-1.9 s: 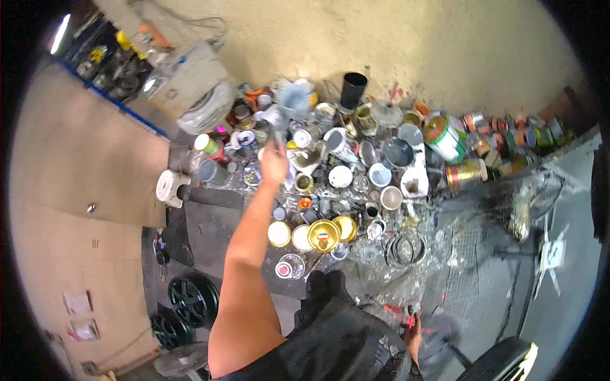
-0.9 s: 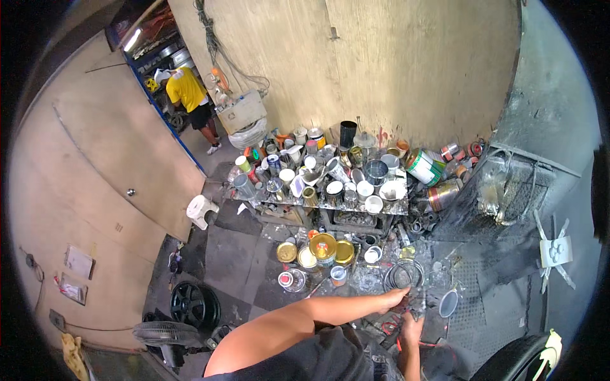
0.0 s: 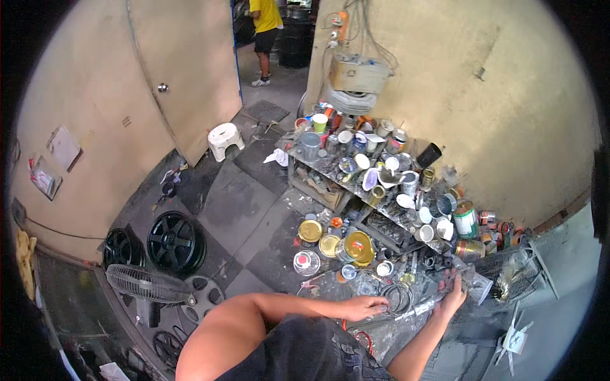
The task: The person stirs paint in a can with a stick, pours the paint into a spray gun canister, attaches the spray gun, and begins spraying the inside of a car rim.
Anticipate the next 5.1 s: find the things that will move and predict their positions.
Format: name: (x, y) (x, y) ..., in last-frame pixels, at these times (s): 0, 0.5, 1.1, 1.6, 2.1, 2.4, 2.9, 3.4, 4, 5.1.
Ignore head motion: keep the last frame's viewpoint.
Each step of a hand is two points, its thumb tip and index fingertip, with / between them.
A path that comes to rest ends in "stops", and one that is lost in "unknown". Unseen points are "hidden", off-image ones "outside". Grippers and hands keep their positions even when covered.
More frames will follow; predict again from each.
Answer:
spray gun with gray cup: (456, 276) (440, 250) (454, 296) (492, 326) (510, 323) (520, 314) (522, 272) (524, 258) (524, 258) hidden
red air hose: (353, 331) (346, 326) (374, 350) (399, 357) (434, 340) (447, 340) (456, 285) (468, 266) stops
left hand: (384, 309)/(389, 304) (376, 304)/(382, 305) (384, 328)/(384, 332) (409, 333)/(408, 329) (297, 259)/(297, 255) (362, 258)/(358, 257) (320, 313)/(318, 313) (351, 360)/(344, 354) (324, 356)/(323, 357) (245, 340)/(244, 342)
right hand: (459, 275)/(459, 270) (451, 249)/(452, 245) (446, 295)/(450, 292) (476, 324)/(480, 320) (499, 324)/(498, 325) (510, 315)/(509, 315) (527, 265)/(522, 264) (468, 257)/(473, 249) (416, 289)/(413, 280) (309, 254)/(312, 255)

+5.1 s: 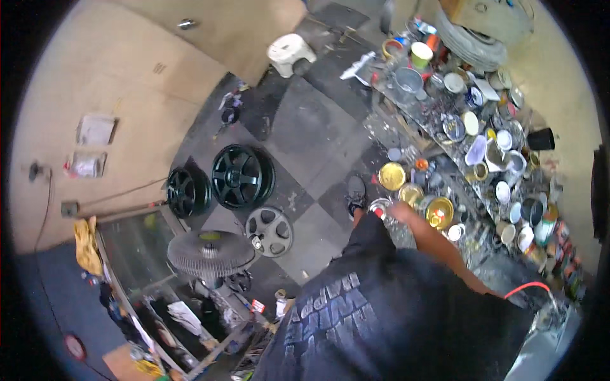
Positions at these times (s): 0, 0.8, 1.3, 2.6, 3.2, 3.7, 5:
left hand: (302, 296)/(301, 297) (259, 190)/(259, 190) (240, 67)/(240, 69) (289, 31)/(289, 32) (313, 43)/(309, 44) (305, 90)/(307, 86) (383, 149)/(382, 144)
right hand: (385, 212)/(388, 211) (399, 176)/(403, 173) outside (296, 44)/(303, 49) (285, 141)/(286, 146) (234, 188)/(234, 187) (323, 270)/(322, 268)

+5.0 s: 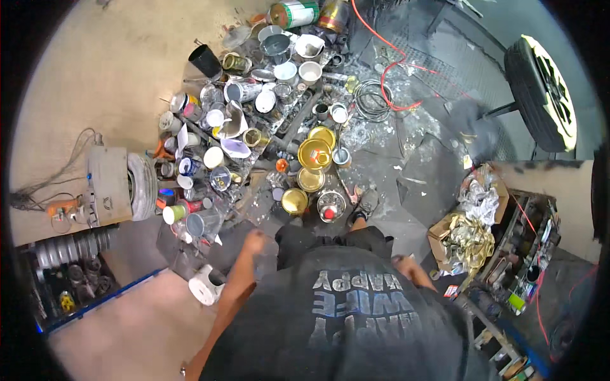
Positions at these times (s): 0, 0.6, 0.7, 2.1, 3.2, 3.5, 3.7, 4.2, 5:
orange can of gray paint: (341, 157) (341, 157) (341, 157) (339, 149) (362, 251) (369, 273) (374, 278) (430, 231) (471, 180)
wooden-handled stirring spatula: hidden hidden hidden (351, 133) (348, 186) (373, 226) (380, 235) (428, 203) (475, 177)
left hand: (264, 231)/(262, 229) (309, 240)/(306, 238) (318, 234)/(315, 231) (434, 187)/(432, 179) (381, 237)/(334, 232) (387, 250)/(340, 247) (390, 251)/(344, 252) (421, 230)/(394, 212) (457, 200)/(440, 168)
right hand: (392, 262)/(391, 261) (429, 169)/(432, 157) (424, 182)/(426, 166) (351, 164)/(346, 143) (359, 217)/(349, 197) (378, 254)/(377, 245) (391, 256)/(384, 252) (438, 216)/(431, 214) (484, 181)/(478, 179)

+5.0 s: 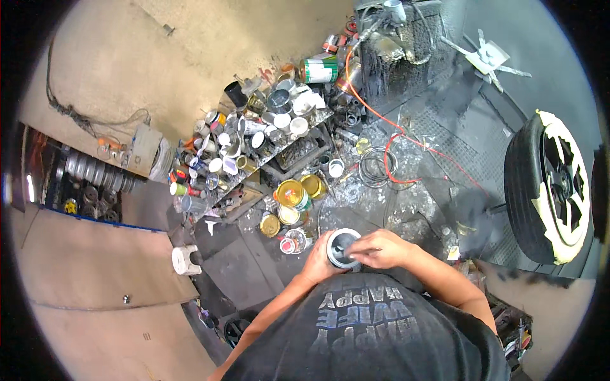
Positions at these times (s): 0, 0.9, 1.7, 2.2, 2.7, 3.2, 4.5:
orange can of gray paint: (344, 249) (348, 245) (369, 214) (366, 158) (373, 115) (394, 87) (423, 7)
wooden-handled stirring spatula: (360, 251) (361, 240) (398, 211) (400, 158) (407, 106) (427, 80) (451, 5)
white paper cone strainer: (304, 104) (304, 104) (304, 104) (304, 104) (304, 104) (305, 102) outside
left hand: (349, 268)/(336, 231) (358, 265)/(346, 230) (368, 231)/(362, 193) (374, 181)/(357, 142) (346, 128)/(341, 112) (303, 113)/(302, 114) (363, 12)/(360, 10)
right hand: (357, 255)/(353, 250) (359, 248)/(355, 244) (395, 214)/(391, 207) (382, 187)/(396, 161) (373, 130)/(393, 97) (393, 96)/(414, 69) (423, 17)/outside

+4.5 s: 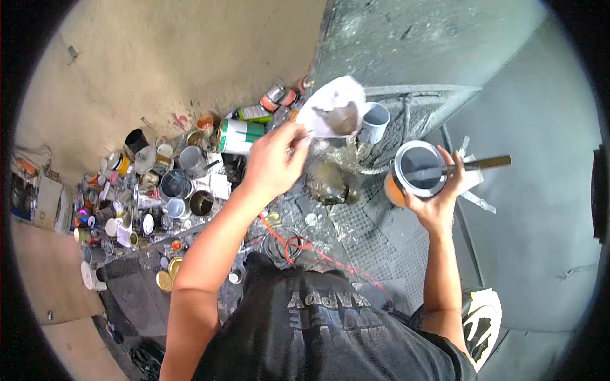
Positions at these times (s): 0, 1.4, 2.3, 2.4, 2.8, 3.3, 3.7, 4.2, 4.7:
orange can of gray paint: (417, 171) (428, 109) (431, 100) (431, 100) (430, 91) (444, 66) (441, 97) (333, 170) (278, 240)
wooden-handled stirring spatula: (462, 167) (397, 65) (382, 63) (381, 65) (368, 80) (363, 68) (402, 44) (313, 154) (259, 229)
white paper cone strainer: (335, 110) (377, 102) stops
left hand: (304, 143)/(302, 135) (357, 122)/(357, 117) (342, 205)/(342, 198) (341, 216)/(340, 208) (336, 229)/(337, 221) (336, 242)/(336, 236) (302, 253)/(303, 246) (249, 239)/(233, 195) (228, 258)/(212, 228)
right hand: (404, 189)/(457, 151) (407, 125)/(394, 77) (407, 120)/(384, 76) (407, 120)/(383, 77) (410, 120)/(370, 86) (411, 83)/(380, 70) (408, 103)/(406, 48) (263, 202)/(294, 142) (265, 232)/(271, 229)

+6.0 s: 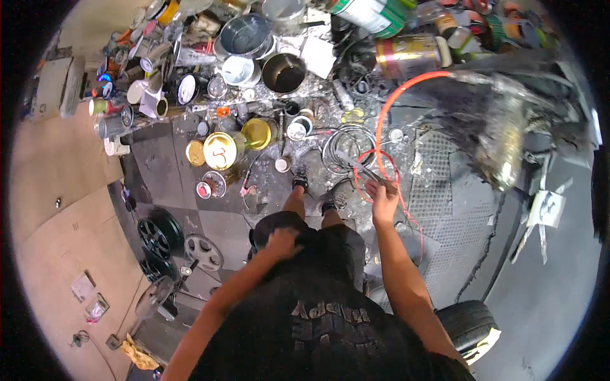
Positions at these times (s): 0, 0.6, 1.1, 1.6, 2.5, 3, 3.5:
wooden-handled stirring spatula: (367, 171) (326, 154) hidden hidden hidden hidden hidden
left hand: (303, 245)/(299, 232) (306, 250)/(303, 239) (267, 186)/(266, 183) (260, 139)/(261, 137) (256, 216)/(255, 210) (260, 258)/(258, 251) (234, 223)/(234, 220)
right hand: (380, 183)/(377, 180) (322, 162)/(329, 155) (386, 217)/(388, 214) (379, 239)/(382, 230) (428, 177)/(427, 191) (332, 263)/(334, 265) (311, 253)/(318, 252)

